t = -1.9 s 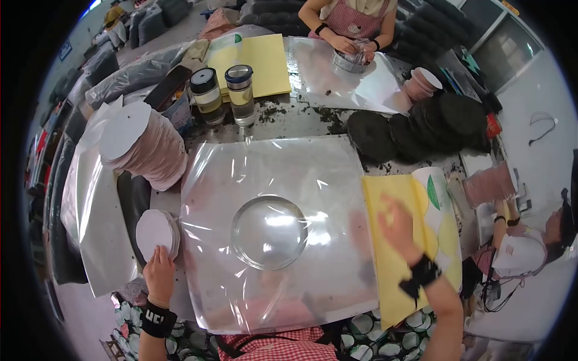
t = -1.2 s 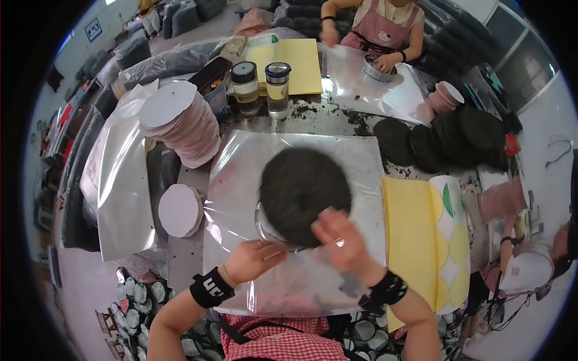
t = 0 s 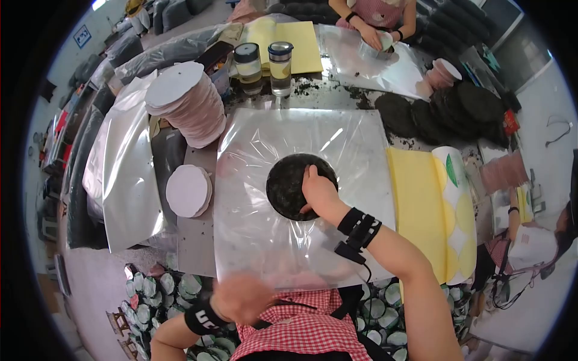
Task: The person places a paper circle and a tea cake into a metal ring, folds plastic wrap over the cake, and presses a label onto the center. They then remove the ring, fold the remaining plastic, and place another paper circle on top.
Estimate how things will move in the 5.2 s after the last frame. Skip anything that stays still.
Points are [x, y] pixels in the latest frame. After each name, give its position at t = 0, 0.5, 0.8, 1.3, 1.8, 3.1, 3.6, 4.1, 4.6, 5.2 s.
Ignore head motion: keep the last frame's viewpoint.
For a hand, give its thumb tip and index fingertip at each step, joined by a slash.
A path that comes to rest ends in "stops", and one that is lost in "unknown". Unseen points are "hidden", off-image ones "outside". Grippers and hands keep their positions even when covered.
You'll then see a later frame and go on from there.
metal ring: [302, 187] [302, 187] [302, 187] [302, 187] [302, 187] [302, 187] [302, 187] [302, 187] [312, 189] [289, 236]
dark round tea cake: [301, 187] [298, 184] [302, 184] [315, 177] [312, 169] [315, 184] [308, 184] [304, 182] [307, 188] outside
clear plastic wrap sheet: [302, 194] [303, 188] [303, 190] [306, 181] [306, 182] [304, 189] [308, 187] [309, 186] [310, 193] hidden
round green and white label: hidden hidden hidden [453, 158] [453, 158] [455, 166] [443, 127] [297, 177] [303, 181] outside
left hand: [269, 291]/[270, 279] [310, 230]/[298, 191] [299, 206]/[293, 193] [291, 188]/[290, 166] [304, 188]/[295, 172] [317, 204]/[311, 175] [326, 207]/[312, 171] [322, 211]/[320, 182] [278, 194]/[275, 171] [258, 250]/[252, 236]
right hand: [306, 210]/[310, 170] [350, 258]/[348, 239] [312, 263]/[325, 230] [288, 200]/[291, 186] [325, 182]/[308, 182] [445, 175]/[447, 176] [423, 167]/[430, 149] [301, 197]/[307, 161] [284, 207]/[278, 178] [275, 248]/[271, 233]

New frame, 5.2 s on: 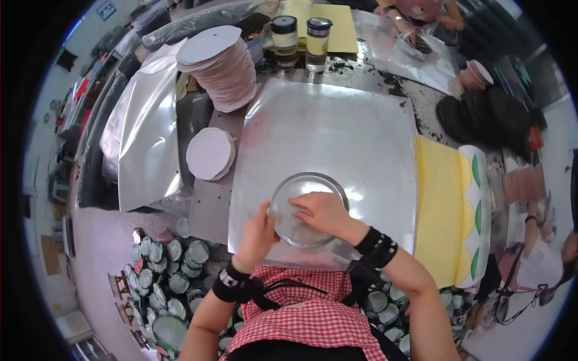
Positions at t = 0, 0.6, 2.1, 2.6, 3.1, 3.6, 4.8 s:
metal ring: [309, 209] [270, 265] [326, 170] stops
dark round tea cake: hidden hidden [438, 116] [372, 104] [324, 161] [322, 164] [329, 166]
white paper circle: [210, 153] [210, 153] [327, 158] [327, 161] hidden hidden hidden
clear plastic wrap sheet: hidden [319, 180] [325, 170] [325, 170] [325, 170] [328, 167] [332, 162]
left hand: [276, 220]/[271, 205] [249, 213]/[247, 209] [313, 190]/[321, 179] [300, 187]/[304, 177] [309, 193]/[313, 136] [309, 248]/[301, 197] [328, 185]/[320, 166]
right hand: [294, 219]/[291, 203] [303, 284]/[308, 271] [425, 129]/[433, 117] [386, 156]/[383, 141] [334, 185]/[338, 139] [328, 189]/[335, 150] [353, 181]/[384, 155]

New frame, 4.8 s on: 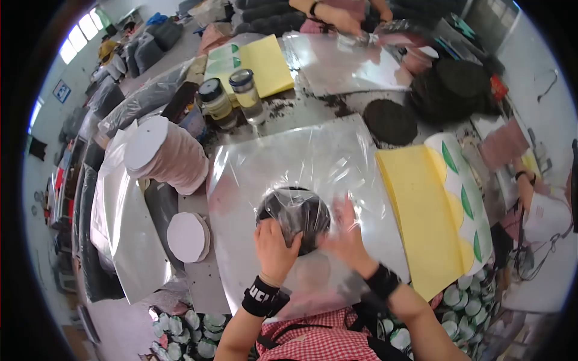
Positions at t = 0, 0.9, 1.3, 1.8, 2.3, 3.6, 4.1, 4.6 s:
metal ring: [294, 221] [294, 221] [294, 221] [294, 221] [294, 221] [294, 221] [333, 245] [301, 252]
clear plastic wrap sheet: [296, 215] [293, 217] [294, 223] [301, 224] [302, 226] [294, 226] [295, 226] hidden
round green and white label: hidden [479, 242] [479, 242] [487, 245] [484, 244] [281, 224] [283, 230] hidden
left hand: [299, 238]/[285, 225] [294, 234]/[275, 216] [309, 244]/[300, 210] [310, 240]/[302, 208] [307, 235]/[305, 207] [258, 233]/[251, 209] [307, 263]/[303, 234] [269, 269]/[268, 257]
right hand: [317, 233]/[343, 192] [298, 240]/[288, 232] [309, 233]/[306, 226] [460, 237]/[463, 232] [471, 258]/[475, 254] [276, 246]/[270, 210] [284, 241]/[273, 217] [365, 236]/[365, 224]

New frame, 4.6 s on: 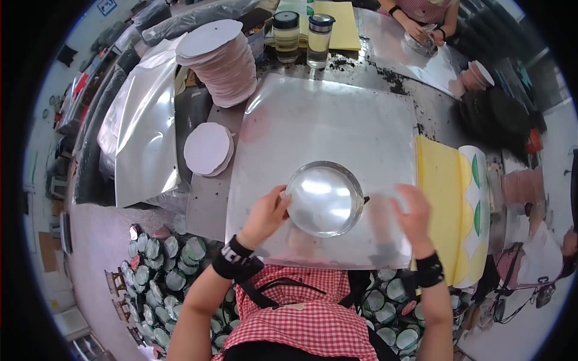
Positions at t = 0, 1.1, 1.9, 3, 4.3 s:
metal ring: [323, 199] [321, 172] [325, 159] stops
dark round tea cake: hidden hidden [508, 111] [478, 91] [326, 154]
white paper circle: [207, 149] [207, 149] [210, 142] [337, 138] hidden
left hand: [289, 203]/[290, 192] [250, 230]/[250, 224] [214, 173]/[210, 151] [319, 174]/[325, 164] [299, 233]/[303, 214]
right hand: [394, 202]/[398, 189] [328, 214]/[336, 195] [492, 120]/[483, 136] [477, 123]/[480, 113] [325, 180]/[338, 138]

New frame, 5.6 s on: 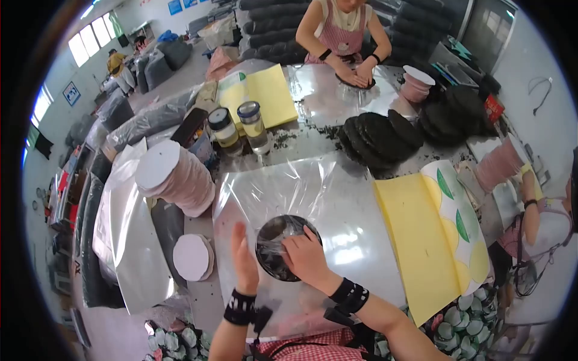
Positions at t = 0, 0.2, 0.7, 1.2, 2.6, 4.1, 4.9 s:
metal ring: [289, 248] [289, 248] [289, 248] [289, 248] [289, 248] [291, 289] [286, 302]
dark round tea cake: [288, 247] [287, 247] [287, 245] [289, 247] [286, 244] [246, 291] hidden
clear plastic wrap sheet: [284, 230] [291, 236] [290, 241] [290, 243] [293, 240] [258, 282] hidden
round green and white label: hidden hidden hidden hidden [286, 271] [245, 292] hidden
left hand: [245, 241]/[239, 222] [298, 254]/[290, 232] [289, 253]/[290, 245] [302, 259]/[291, 230] [303, 259]/[290, 230] [280, 305]/[266, 282] [249, 331]/[246, 325]
right hand: [283, 258]/[282, 244] [318, 226]/[317, 223] [289, 238]/[292, 238] [298, 256]/[299, 253] [307, 278]/[311, 275] [256, 288]/[247, 263] [312, 323]/[315, 313]

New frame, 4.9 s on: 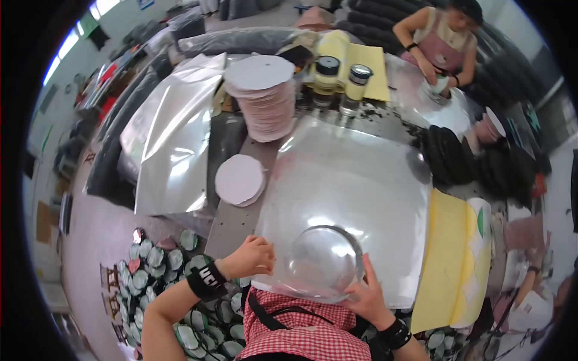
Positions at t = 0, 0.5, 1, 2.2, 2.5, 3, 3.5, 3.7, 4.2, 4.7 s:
metal ring: [325, 264] [315, 256] [361, 208] stops
clear plastic wrap sheet: [341, 212] [348, 217] [348, 212] [348, 212] [348, 212] [357, 212] [352, 214] [348, 209] [349, 204] [358, 209]
left hand: [267, 279]/[267, 272] [278, 256]/[280, 252] [245, 203]/[239, 186] [346, 211]/[349, 186] [341, 222]/[354, 181] [332, 271]/[335, 245] [341, 245]/[343, 209] [348, 252]/[349, 217] [348, 230]/[342, 225] [364, 221]/[363, 199]
right hand: [340, 293]/[349, 284] [329, 285]/[334, 260] [401, 291]/[403, 286] [383, 221]/[403, 202] [359, 204]/[365, 183] [349, 231]/[364, 188] [348, 225]/[363, 202] [406, 228]/[417, 221] [365, 203]/[394, 178] [398, 183]/[399, 183]

